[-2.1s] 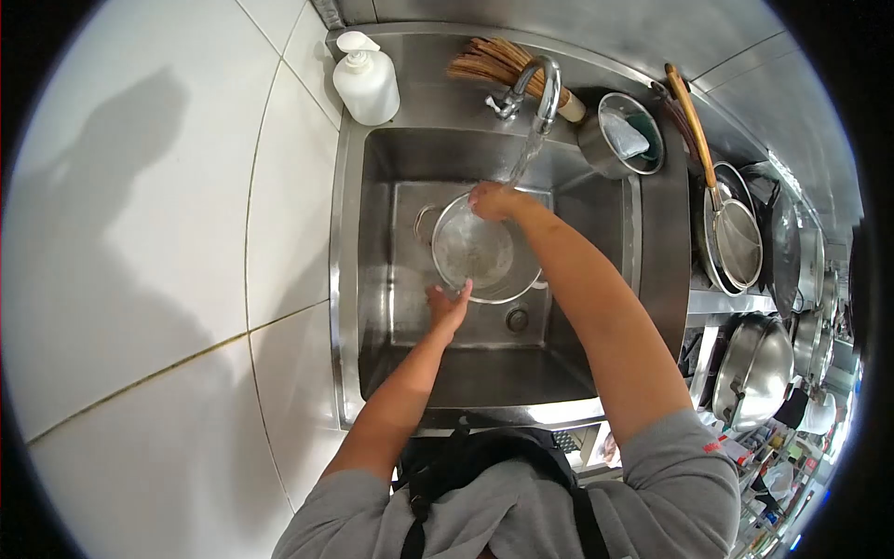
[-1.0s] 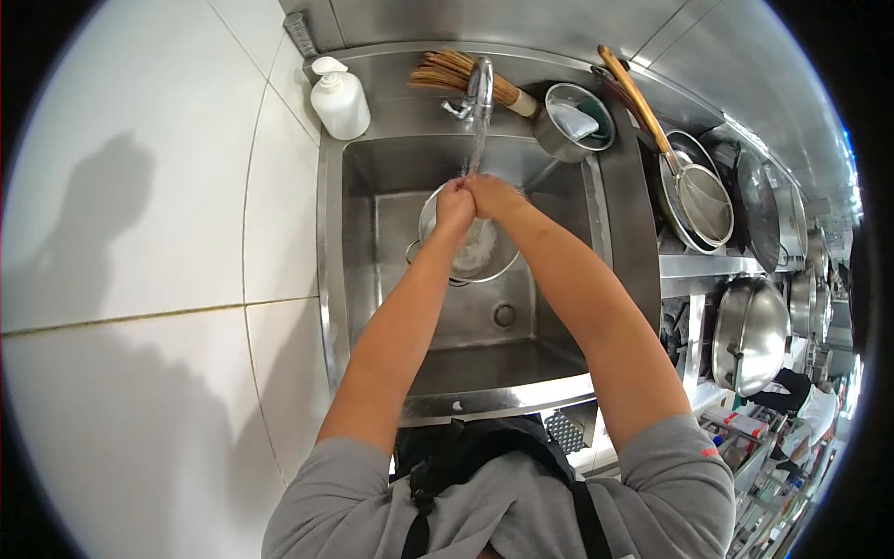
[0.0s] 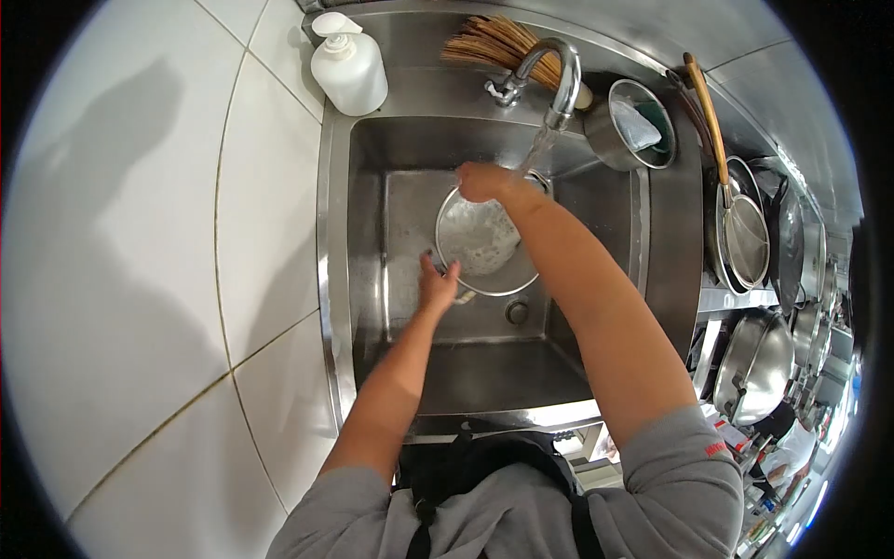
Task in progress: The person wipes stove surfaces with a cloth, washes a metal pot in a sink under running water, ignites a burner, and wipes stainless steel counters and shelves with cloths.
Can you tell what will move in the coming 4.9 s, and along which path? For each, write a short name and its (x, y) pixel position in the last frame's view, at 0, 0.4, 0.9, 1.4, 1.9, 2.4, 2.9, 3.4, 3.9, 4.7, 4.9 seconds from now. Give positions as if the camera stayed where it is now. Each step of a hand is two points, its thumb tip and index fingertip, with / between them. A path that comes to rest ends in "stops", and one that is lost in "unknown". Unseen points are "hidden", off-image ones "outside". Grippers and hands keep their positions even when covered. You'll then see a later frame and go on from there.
two-handled steel stockpot: (492, 235) (493, 226) (507, 237) (502, 251) (485, 239) (460, 231) (465, 232) (477, 225) (478, 228) (455, 232) (480, 216)
left hand: (459, 262)/(430, 251) (454, 226)/(415, 219) (476, 163)/(463, 175) (575, 356)/(560, 345) (581, 357)/(566, 358) (407, 263)/(390, 271) (454, 272)/(433, 276) (446, 212)/(404, 201) (454, 274)/(441, 278) (407, 263)/(423, 251) (439, 247)/(460, 236)
right hand: (466, 189)/(462, 189) (478, 192)/(480, 190) (546, 253)/(560, 252) (504, 266)/(501, 269) (516, 249)/(511, 247) (484, 186)/(488, 171) (453, 201)/(445, 187) (471, 194)/(463, 174) (481, 201)/(480, 190) (478, 253)/(480, 222) (468, 315)/(457, 295)

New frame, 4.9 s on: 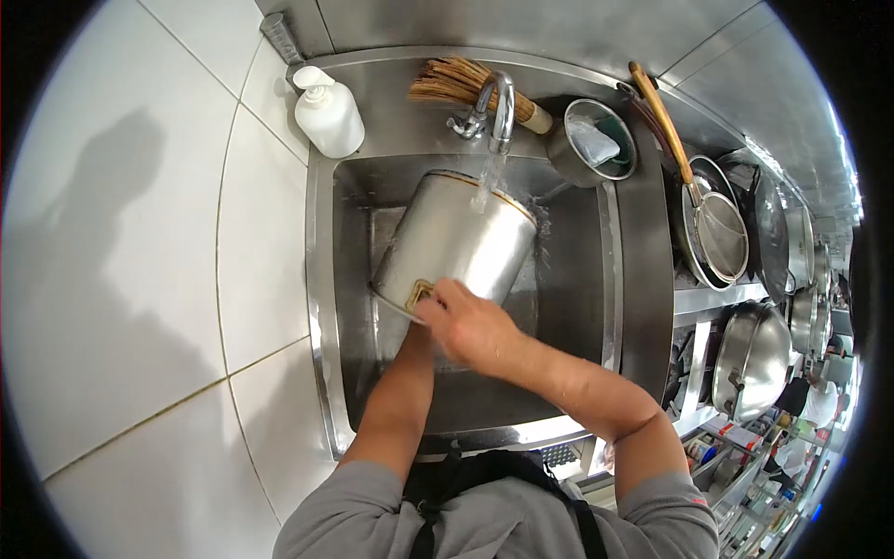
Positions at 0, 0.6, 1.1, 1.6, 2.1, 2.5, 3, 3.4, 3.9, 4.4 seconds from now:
two-handled steel stockpot: (455, 245) (472, 250) (468, 263) (456, 243) stops
left hand: (420, 276)/(439, 265) (416, 255)/(441, 249) (376, 245)/(399, 250) (410, 289)/(408, 285) (434, 481)/(425, 466) outside/(390, 550) outside unknown
right hand: (439, 330)/(427, 311) (473, 368)/(462, 354) (542, 241)/(534, 240) (538, 354)/(534, 346) (540, 477)/(540, 470) (548, 470)/(548, 464) (527, 474)/(531, 463) (469, 485)/(468, 480) (511, 513)/(512, 515) (505, 543)/(508, 540)

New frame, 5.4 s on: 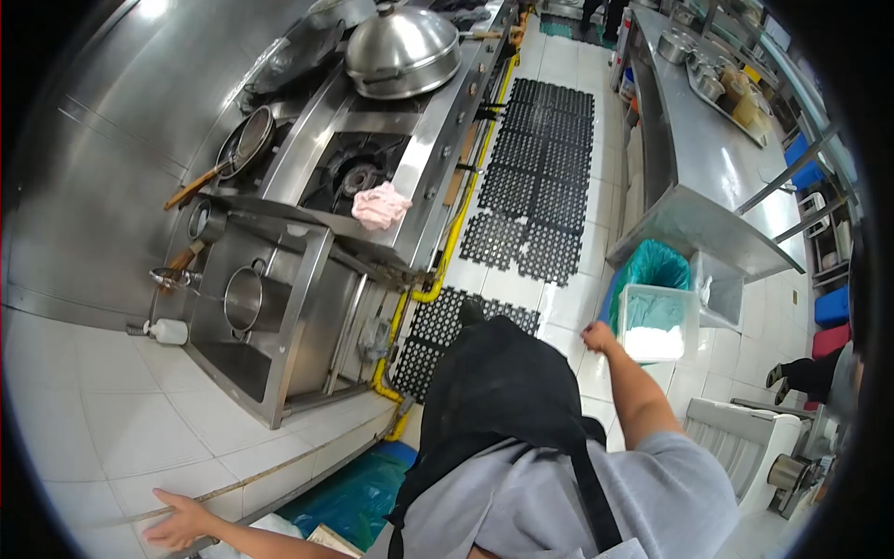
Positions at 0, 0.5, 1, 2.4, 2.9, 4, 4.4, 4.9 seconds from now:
green long-neck lighter: hidden hidden hidden (738, 2) hidden outside outside outside

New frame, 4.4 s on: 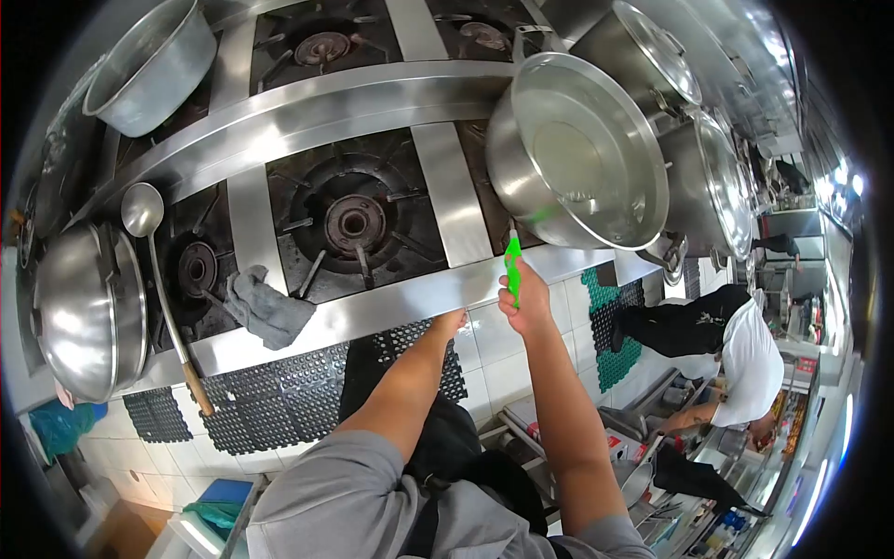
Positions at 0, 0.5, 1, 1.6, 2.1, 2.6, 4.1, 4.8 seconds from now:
green long-neck lighter: (513, 260) (504, 236) (489, 265) (490, 468) outside hidden outside outside
left hand: (466, 293)/(463, 296) (384, 347)/(382, 350) (310, 391)/(310, 396) (350, 359)/(343, 359) (376, 372)/(365, 367) (418, 450)/(414, 444) (447, 443)/(441, 438) (367, 516)/(369, 514)
right hand: (516, 260)/(508, 260) (506, 238)/(502, 243) (480, 278)/(484, 276) (475, 480)/(482, 473) outside unknown

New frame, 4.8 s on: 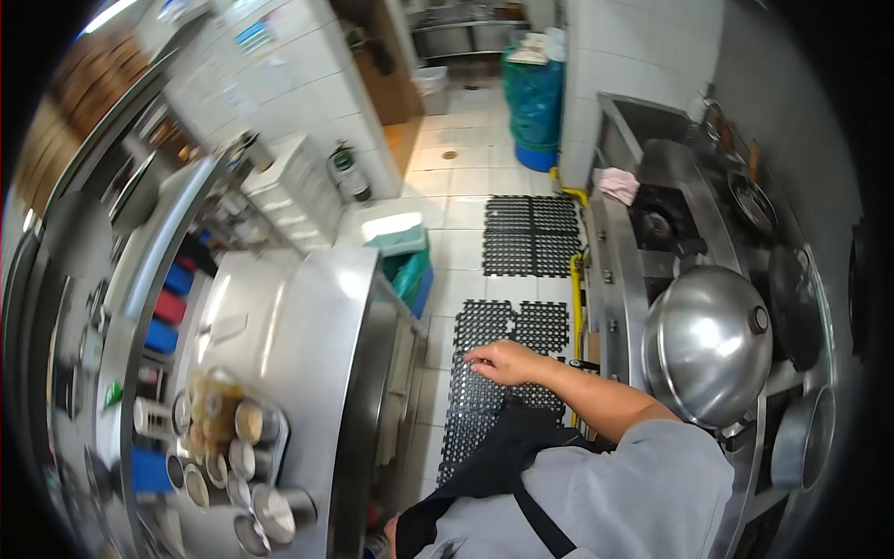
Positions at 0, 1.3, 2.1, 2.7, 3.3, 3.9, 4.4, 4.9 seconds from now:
left hand: (403, 508)/(405, 511) (454, 192)/(451, 197) (496, 146)/(492, 151) (585, 121)/(581, 126) (638, 123)/(629, 124) (633, 128)/(626, 128) (623, 126)/(618, 127) (587, 124)/(582, 125)
right hand: (476, 370)/(469, 361) (574, 184)/(576, 184) (584, 114)/(586, 118) (624, 105)/(626, 111) (632, 128)/(627, 135) (588, 157)/(586, 164) (545, 158)/(544, 160) (498, 145)/(499, 146)

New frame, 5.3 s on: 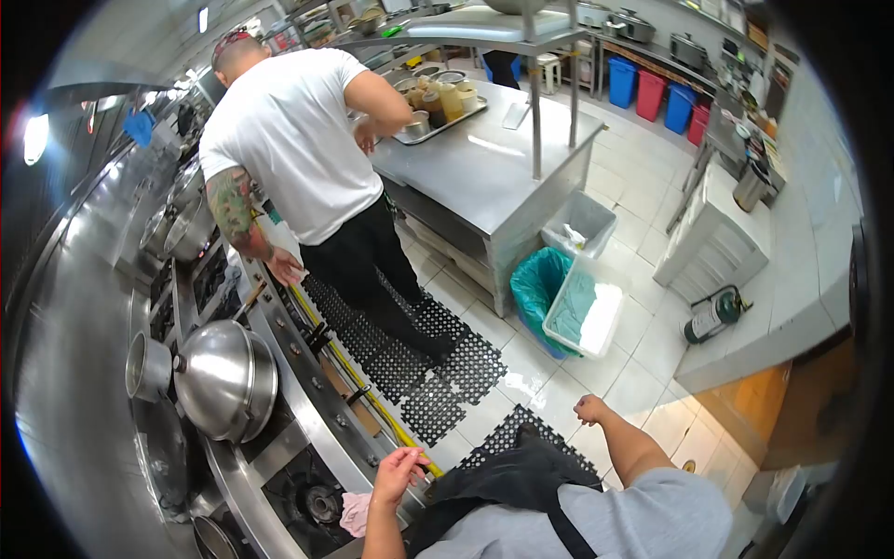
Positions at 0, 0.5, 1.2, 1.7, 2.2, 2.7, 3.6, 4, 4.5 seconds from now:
steel container of eggs: hidden (361, 113) (361, 113) (361, 113) (361, 113) (347, 102) (333, 69) (325, 62) (325, 62)
steel container of white powder with scoop: (415, 126) (415, 126) (415, 126) (415, 126) (318, 102) (330, 99) (342, 70) stops
left hand: (413, 452)/(422, 451) (335, 371)/(342, 372) (312, 284)/(313, 289) (295, 272)/(297, 275) (312, 140)/(313, 144) (350, 110)/(347, 114) (357, 75)/(359, 77) (351, 81)/(353, 85) (323, 106)/(323, 108)
right hand: (575, 410)/(577, 414) (496, 335)/(502, 334) (381, 194)/(385, 198) (363, 126)/(369, 135) (364, 126)/(365, 130) (366, 128)/(365, 133) (380, 80)/(381, 84) (373, 82)/(377, 88) (400, 90)/(404, 96)

